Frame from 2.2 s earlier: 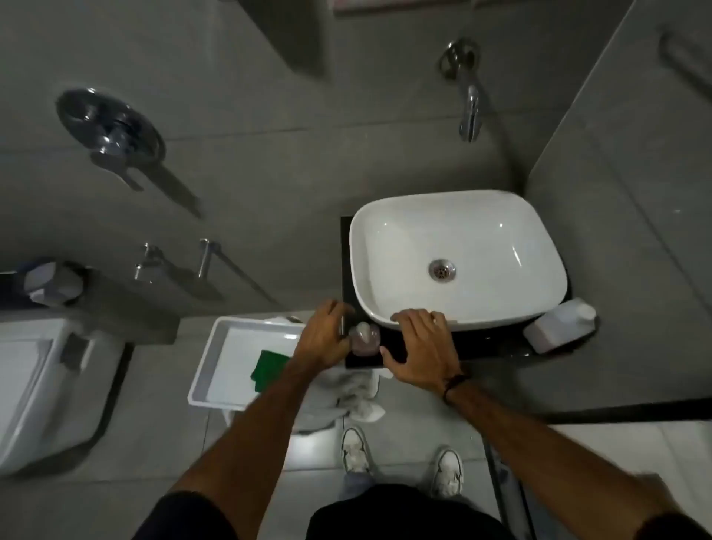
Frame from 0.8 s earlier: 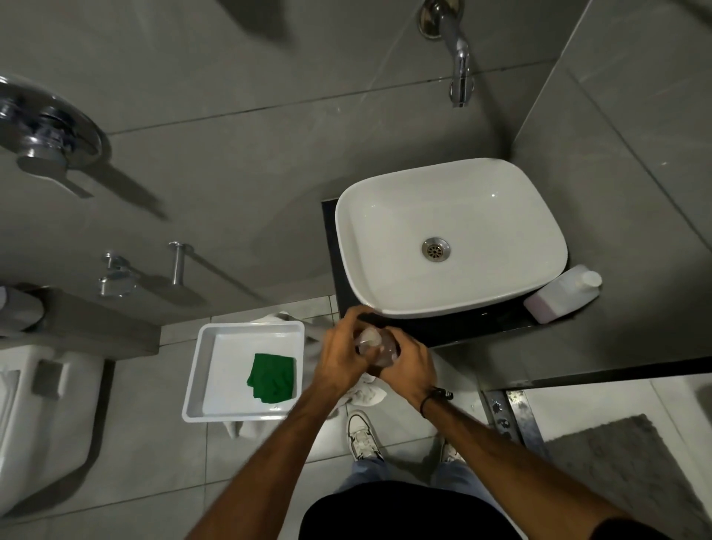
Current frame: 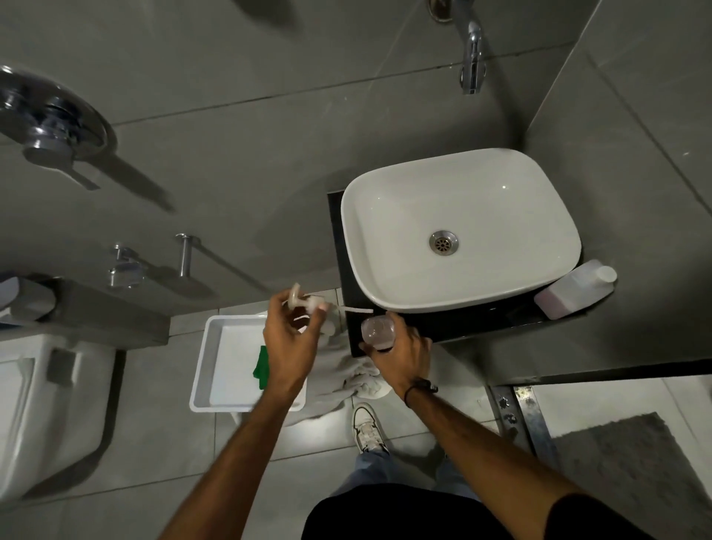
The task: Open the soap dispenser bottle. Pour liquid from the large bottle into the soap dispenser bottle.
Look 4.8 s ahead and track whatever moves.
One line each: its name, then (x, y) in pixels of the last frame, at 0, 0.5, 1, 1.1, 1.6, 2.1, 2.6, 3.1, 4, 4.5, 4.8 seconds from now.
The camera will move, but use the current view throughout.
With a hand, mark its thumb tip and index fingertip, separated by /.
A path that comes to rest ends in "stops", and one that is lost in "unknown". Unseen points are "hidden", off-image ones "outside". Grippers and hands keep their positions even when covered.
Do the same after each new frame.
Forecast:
white dispenser pump with tube: (315, 304) (415, 337) (465, 324) (464, 321) (465, 322) (465, 320) (482, 321) stops
large white refill bottle: (574, 289) (574, 289) (574, 289) (574, 289) (578, 288) (582, 311) (567, 331) (547, 351) (552, 358) (581, 373) (585, 381)
white screw cap: (606, 274) (606, 274) (606, 274) (606, 274) (606, 276) (608, 299) (583, 320) hidden hidden (551, 316) (542, 314)
left hand: (322, 303)/(302, 291) (419, 347)/(407, 333) (468, 329)/(457, 320) (470, 327)/(456, 318) (471, 334)/(447, 320) (470, 330)/(455, 315) (488, 340)/(473, 333) (566, 341)/(531, 338) (566, 357)/(560, 332) (534, 323)/(549, 300) (528, 322)/(539, 295)
right hand: (361, 347)/(389, 315) (417, 365)/(444, 337) (559, 342)/(607, 321) (566, 327)/(622, 306) (568, 302)/(606, 273) (577, 328)/(611, 297) (563, 354)/(587, 319) (543, 375)/(551, 337) (546, 377)/(556, 340) (577, 393)/(592, 367) (583, 398)/(600, 373)

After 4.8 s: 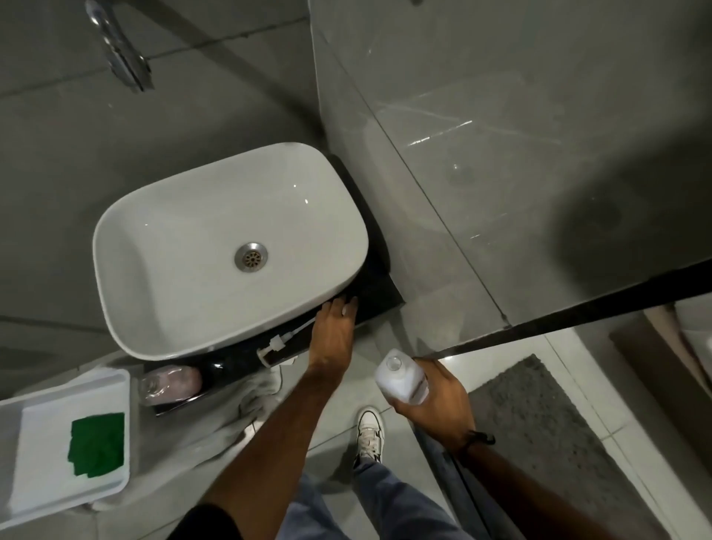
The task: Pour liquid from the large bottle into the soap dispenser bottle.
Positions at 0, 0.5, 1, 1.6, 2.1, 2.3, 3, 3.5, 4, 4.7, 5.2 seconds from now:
small clear soap dispenser bottle: (171, 384) (171, 384) (172, 382) (137, 395) (139, 400) (143, 401) (153, 401) (155, 401) (154, 405) (157, 400) (166, 379)
large white refill bottle: (400, 377) (350, 385) (258, 384) (184, 385) (170, 394) (176, 393) (177, 399) (178, 399) (177, 401) (188, 400) (237, 398)
left hand: (345, 327)/(352, 295) (267, 416)/(259, 409) (177, 408)/(159, 383) (128, 421)/(111, 385) (131, 429)/(110, 391) (134, 433)/(111, 392) (144, 433)/(124, 392) (147, 434)/(127, 393) (147, 435)/(128, 395) (152, 427)/(139, 391) (161, 414)/(147, 373)
right hand: (390, 401)/(409, 367) (340, 420)/(353, 377) (247, 421)/(263, 361) (186, 426)/(181, 365) (176, 431)/(173, 374) (185, 437)/(180, 379) (192, 435)/(182, 390) (192, 438)/(182, 387) (195, 441)/(184, 393) (187, 433)/(188, 381) (221, 428)/(244, 371)

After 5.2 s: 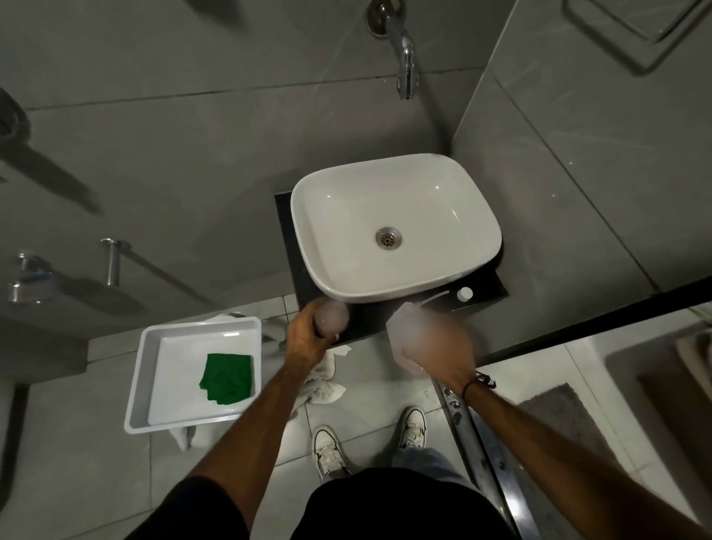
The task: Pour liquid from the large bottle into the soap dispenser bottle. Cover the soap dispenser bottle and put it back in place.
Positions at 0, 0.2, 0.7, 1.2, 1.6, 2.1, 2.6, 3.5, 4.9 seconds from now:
white dispenser pump with tube: (427, 299) (427, 299) (427, 299) (427, 299) (427, 299) (427, 299) (427, 299) (423, 308) (317, 297)
large white refill bottle: (409, 334) (428, 338) (498, 340) (518, 337) (509, 337) (501, 332) (496, 339) (508, 272) (501, 278)
white screw cap: (465, 294) (465, 294) (465, 294) (488, 298) hidden hidden hidden (522, 260) (523, 261)
left hand: (337, 341)/(324, 309) (328, 356)/(315, 344) (440, 323)/(438, 312) (488, 299)/(486, 289) (514, 319)/(490, 311) (499, 330)/(509, 304) (502, 318)/(485, 310) (416, 325)/(412, 312) (325, 305)/(314, 297)
right hand: (401, 353)/(417, 314) (420, 355)/(436, 319) (487, 353)/(501, 324) (509, 352)/(522, 323) (497, 355)/(507, 326) (491, 351)/(499, 324) (487, 358)/(495, 326) (486, 286)/(522, 274) (349, 342)/(359, 321)

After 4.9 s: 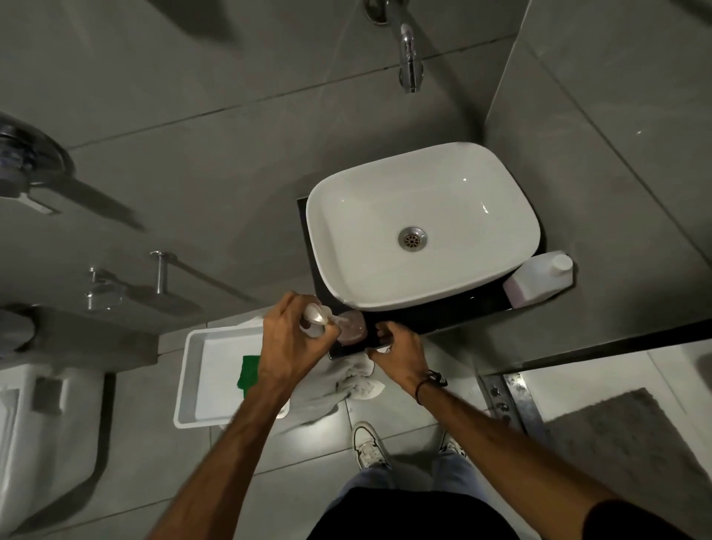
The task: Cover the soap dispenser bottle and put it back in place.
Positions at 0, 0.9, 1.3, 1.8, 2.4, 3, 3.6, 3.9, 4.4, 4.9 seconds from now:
small clear soap dispenser bottle: (349, 327) (350, 350) (349, 359) (349, 363) (352, 364) (354, 366) (362, 365) (362, 364) (357, 340) (353, 336)
white dispenser pump with tube: (318, 315) (327, 343) (322, 352) (320, 357) (326, 359) (326, 357) (334, 358) (337, 358) (336, 328) (336, 325)
left hand: (328, 321)/(318, 313) (330, 353)/(334, 338) (332, 360)/(330, 347) (329, 366)/(329, 354) (331, 371)/(338, 350) (336, 360)/(335, 353) (328, 352)/(330, 346) (330, 357)/(336, 341) (349, 340)/(341, 319) (348, 334)/(342, 309)
right hand: (365, 353)/(376, 330) (337, 374)/(352, 333) (339, 385)/(349, 343) (338, 391)/(351, 352) (340, 394)/(358, 360) (342, 396)/(354, 355) (351, 392)/(364, 354) (351, 391)/(366, 356) (336, 361)/(357, 329) (333, 353)/(357, 323)

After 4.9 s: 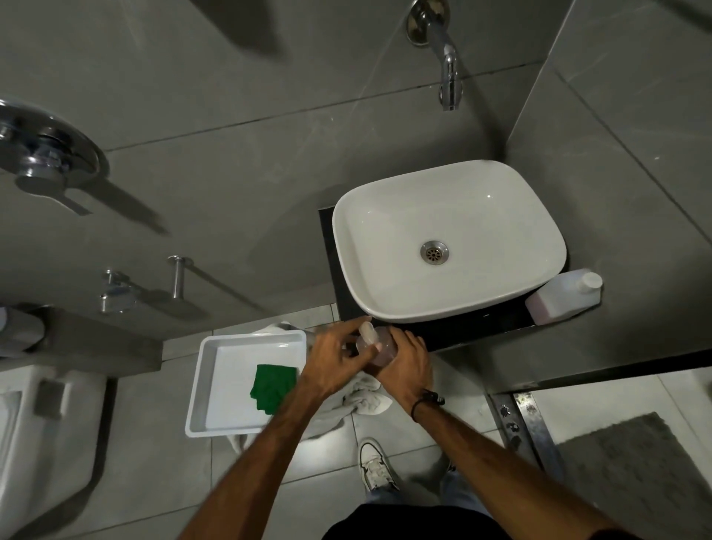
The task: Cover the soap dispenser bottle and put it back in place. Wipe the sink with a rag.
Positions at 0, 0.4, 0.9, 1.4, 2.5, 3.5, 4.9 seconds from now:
large white refill bottle: (564, 296) (564, 296) (564, 296) (553, 309) (234, 391) (218, 380) (218, 380)
white screw cap: (592, 281) (592, 281) (592, 281) (566, 290) (219, 391) (204, 374) (204, 374)
green rag: (273, 387) (273, 387) (273, 387) (273, 387) (273, 387) (272, 380) (579, 325)
left hand: (379, 344)/(371, 319) (367, 353)/(365, 327) (365, 357)/(358, 330) (376, 376)/(336, 356) (256, 384)/(220, 391) (271, 386)/(255, 392) (397, 366)/(362, 330)
right hand: (359, 363)/(383, 334) (367, 361)/(382, 334) (514, 341)/(554, 325) (546, 327)/(572, 304) (395, 404)/(404, 340) (390, 385)/(406, 340) (570, 329)/(577, 326)

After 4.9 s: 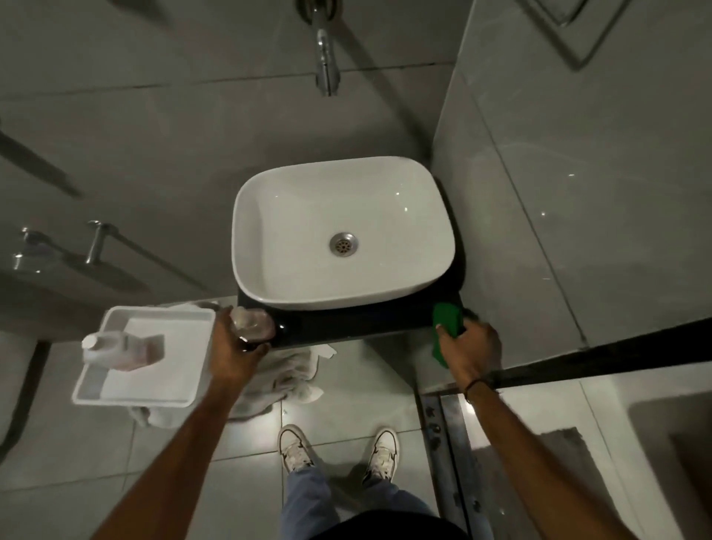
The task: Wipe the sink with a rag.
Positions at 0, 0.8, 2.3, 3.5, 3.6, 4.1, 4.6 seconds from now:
small clear soap dispenser bottle: (255, 325) (233, 339) (235, 324) (248, 324) (256, 328) stops
white dispenser pump with tube: (240, 318) (216, 334) (214, 316) (235, 317) (245, 320) stops
green rag: (447, 327) (361, 321) (437, 303) (276, 399) (285, 400) (248, 386) (160, 358)
left hand: (270, 350)/(240, 311) (247, 351)/(226, 332) (245, 334)/(224, 315) (251, 338)/(239, 312) (258, 342)/(248, 315) (253, 379)/(258, 376) (176, 356)/(158, 347)
right hand: (442, 331)/(451, 330) (369, 350)/(364, 312) (448, 321)/(449, 290) (297, 395)/(286, 379) (305, 400)/(297, 387) (257, 379)/(252, 374) (266, 394)/(294, 325)

